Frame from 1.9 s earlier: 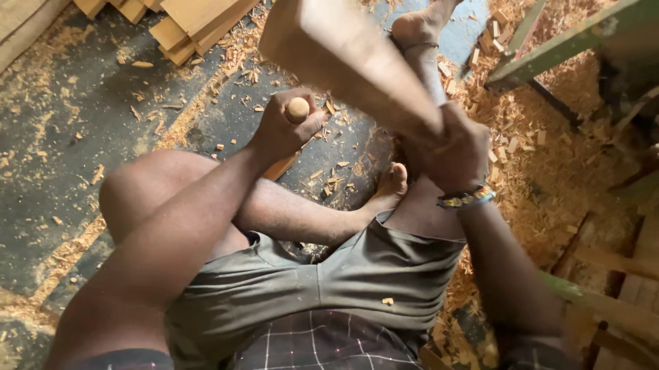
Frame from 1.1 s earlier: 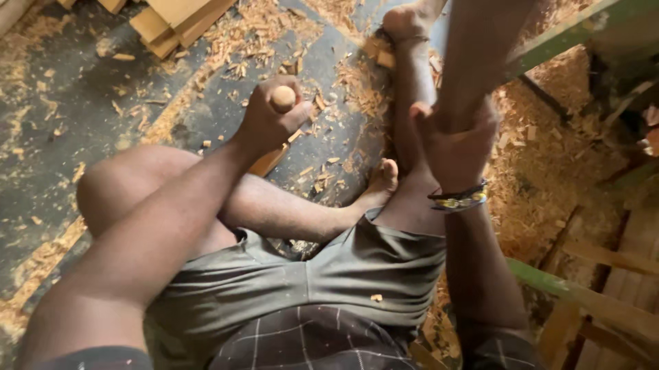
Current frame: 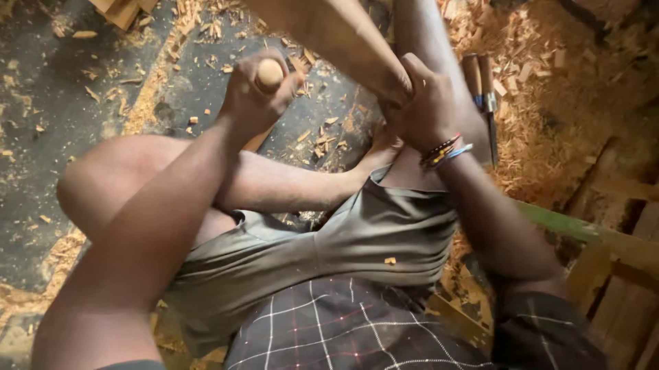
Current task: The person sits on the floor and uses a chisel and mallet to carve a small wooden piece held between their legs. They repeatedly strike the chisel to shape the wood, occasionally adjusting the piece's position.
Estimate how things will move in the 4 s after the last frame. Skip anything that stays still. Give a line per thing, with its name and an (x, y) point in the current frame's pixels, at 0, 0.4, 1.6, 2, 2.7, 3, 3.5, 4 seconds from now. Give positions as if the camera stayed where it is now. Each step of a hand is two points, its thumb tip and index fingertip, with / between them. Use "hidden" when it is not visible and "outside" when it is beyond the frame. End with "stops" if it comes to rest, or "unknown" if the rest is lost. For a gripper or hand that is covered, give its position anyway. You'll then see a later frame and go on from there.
wooden mallet: (340, 41) (370, 101) (360, 100) (356, 103) (345, 93) (342, 98) (341, 98) (346, 106)
wide chisel with wooden handle: (269, 80) (263, 102) (261, 135) (259, 116) (290, 81) (285, 86) (259, 134) (259, 135)
small notched wooden piece: (259, 136) (259, 136) (282, 137) (272, 145) (271, 142) (271, 142) (278, 147) (279, 141)
left hand: (300, 81)/(286, 85) (273, 120)/(262, 105) (282, 145)/(262, 113) (267, 148)/(259, 132) (327, 92)/(309, 87) (303, 98)/(292, 85) (265, 168)/(254, 152) (274, 160)/(251, 134)
right hand: (375, 102)/(391, 88) (355, 149)/(358, 154) (345, 141)/(350, 147) (345, 148)/(349, 156) (335, 148)/(341, 150) (335, 152)/(342, 152) (333, 152)/(343, 152) (337, 155)/(346, 158)

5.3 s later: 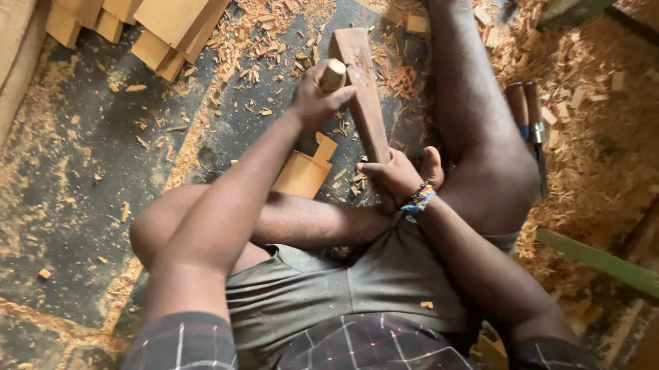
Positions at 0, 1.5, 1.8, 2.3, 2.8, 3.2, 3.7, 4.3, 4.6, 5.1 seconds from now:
wooden mallet: (366, 108) (459, 77) (442, 60) (384, 55) (374, 77) (467, 69) (425, 96) (399, 106) (421, 98) (519, 99)
wide chisel with wooden handle: (325, 90) (321, 98) (325, 98) (330, 113) (334, 105) (332, 109) (321, 109) (314, 110) (295, 154) (279, 144)
left hand: (354, 90)/(346, 83) (345, 95)/(343, 84) (343, 97)/(341, 88) (345, 110)/(338, 98) (351, 107)/(347, 87) (353, 110)/(345, 101) (338, 114)/(331, 103) (333, 115)/(326, 105) (322, 148)/(307, 149) (307, 144)/(295, 146)
right hand: (360, 167)/(369, 161) (440, 79)/(446, 83) (434, 88)/(449, 74) (425, 101)/(439, 81) (424, 115)/(434, 95) (439, 69)/(453, 64) (415, 113)/(427, 94) (409, 132)/(417, 110) (411, 127)/(419, 109) (448, 142)/(457, 127)

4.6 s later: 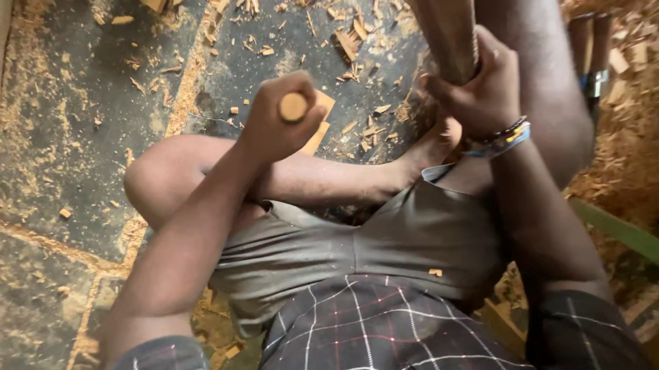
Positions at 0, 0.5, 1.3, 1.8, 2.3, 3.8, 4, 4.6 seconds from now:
wooden mallet: (449, 36) (582, 50) (443, 57) (643, 61) outside outside outside (471, 24)
wide chisel with wooden handle: (291, 111) (271, 101) (297, 83) (316, 105) (329, 115) hidden hidden (360, 85)
left hand: (323, 103)/(306, 104) (304, 100)/(290, 102) (327, 79)/(312, 87) (351, 111)/(334, 110) (360, 127)/(359, 96) unknown
right hand: (433, 75)/(445, 51) (471, 109)/(486, 88) (404, 148)/(437, 123) (445, 135)/(462, 120) (341, 159)/(339, 106) (375, 103)/(378, 75) (371, 112)/(376, 84) (380, 140)/(383, 107)

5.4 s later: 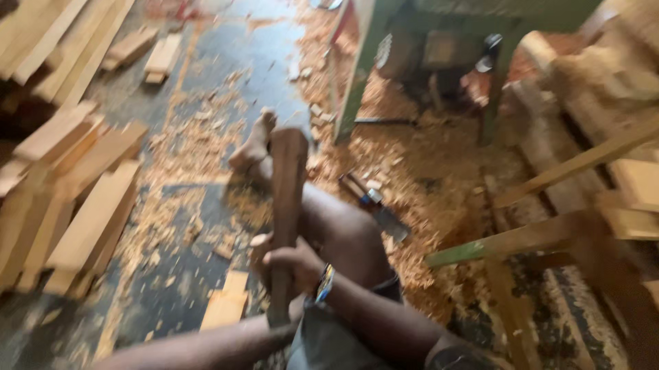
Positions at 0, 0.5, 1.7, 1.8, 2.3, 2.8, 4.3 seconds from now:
wooden mallet: (286, 211) (303, 188) (216, 213) (213, 217) (280, 196) (256, 221) (244, 209)
wide chisel with wooden handle: (261, 250) (267, 243) (190, 261) (175, 263) outside outside (165, 281)
small notched wooden piece: (227, 302) (227, 281) (201, 315) stops
left hand: (271, 295)/(250, 278) (237, 296)/(217, 282) (211, 262)/(200, 260) (203, 258)/(191, 260) outside outside (184, 274)/(177, 276)
right hand: (267, 260)/(260, 246) (273, 239)/(269, 223) (227, 286)/(223, 256) (234, 288)/(234, 263) (257, 263)/(258, 237) (263, 287)/(262, 280) (254, 278)/(264, 284)

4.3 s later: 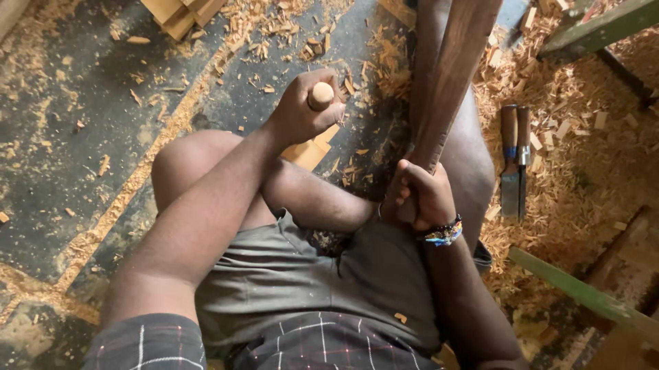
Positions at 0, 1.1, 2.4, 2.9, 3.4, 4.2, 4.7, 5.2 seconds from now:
wooden mallet: (453, 82) (436, 92) (434, 88) (487, 83) (636, 79) (517, 83) (519, 94) (513, 109)
wide chisel with wooden handle: (318, 101) (324, 102) (326, 100) (322, 99) (326, 103) (321, 98) (322, 95) (337, 104)
left hand: (340, 108)/(331, 104) (341, 108)/(331, 104) (343, 108)/(330, 105) (339, 107)/(329, 104) (341, 111)/(331, 103) (343, 106)/(334, 104) (347, 104)/(336, 102) (356, 112)/(344, 110)
right hand: (402, 163)/(406, 175) (398, 169)/(404, 177) (395, 171)/(403, 176) (420, 166)/(424, 162) (474, 113)/(482, 112) (454, 166)/(467, 167) stops

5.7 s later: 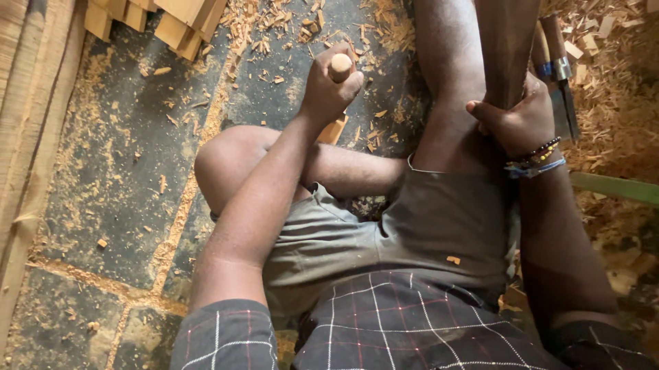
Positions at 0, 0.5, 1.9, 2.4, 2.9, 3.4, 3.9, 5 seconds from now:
wooden mallet: (508, 49) (573, 29) (582, 21) (565, 16) outside (552, 19) (533, 12) (513, 36)
wide chisel with wooden handle: (339, 73) (349, 73) (354, 69) (365, 75) (364, 77) (317, 53) (333, 62) (347, 75)
left hand: (359, 75)/(348, 76) (367, 78)/(358, 75) (373, 72)/(364, 73) (380, 75)/(373, 74) (380, 78)/(372, 79) (353, 41)/(347, 44) (357, 60)/(346, 61) (365, 74)/(356, 69)
right hand: (469, 105)/(487, 95) (505, 71)/(537, 62) (527, 74)/(548, 67) (491, 92)/(497, 73) (541, 33)/(551, 19) (502, 108)/(512, 114) (513, 87)/(519, 107) (488, 101)/(496, 102)

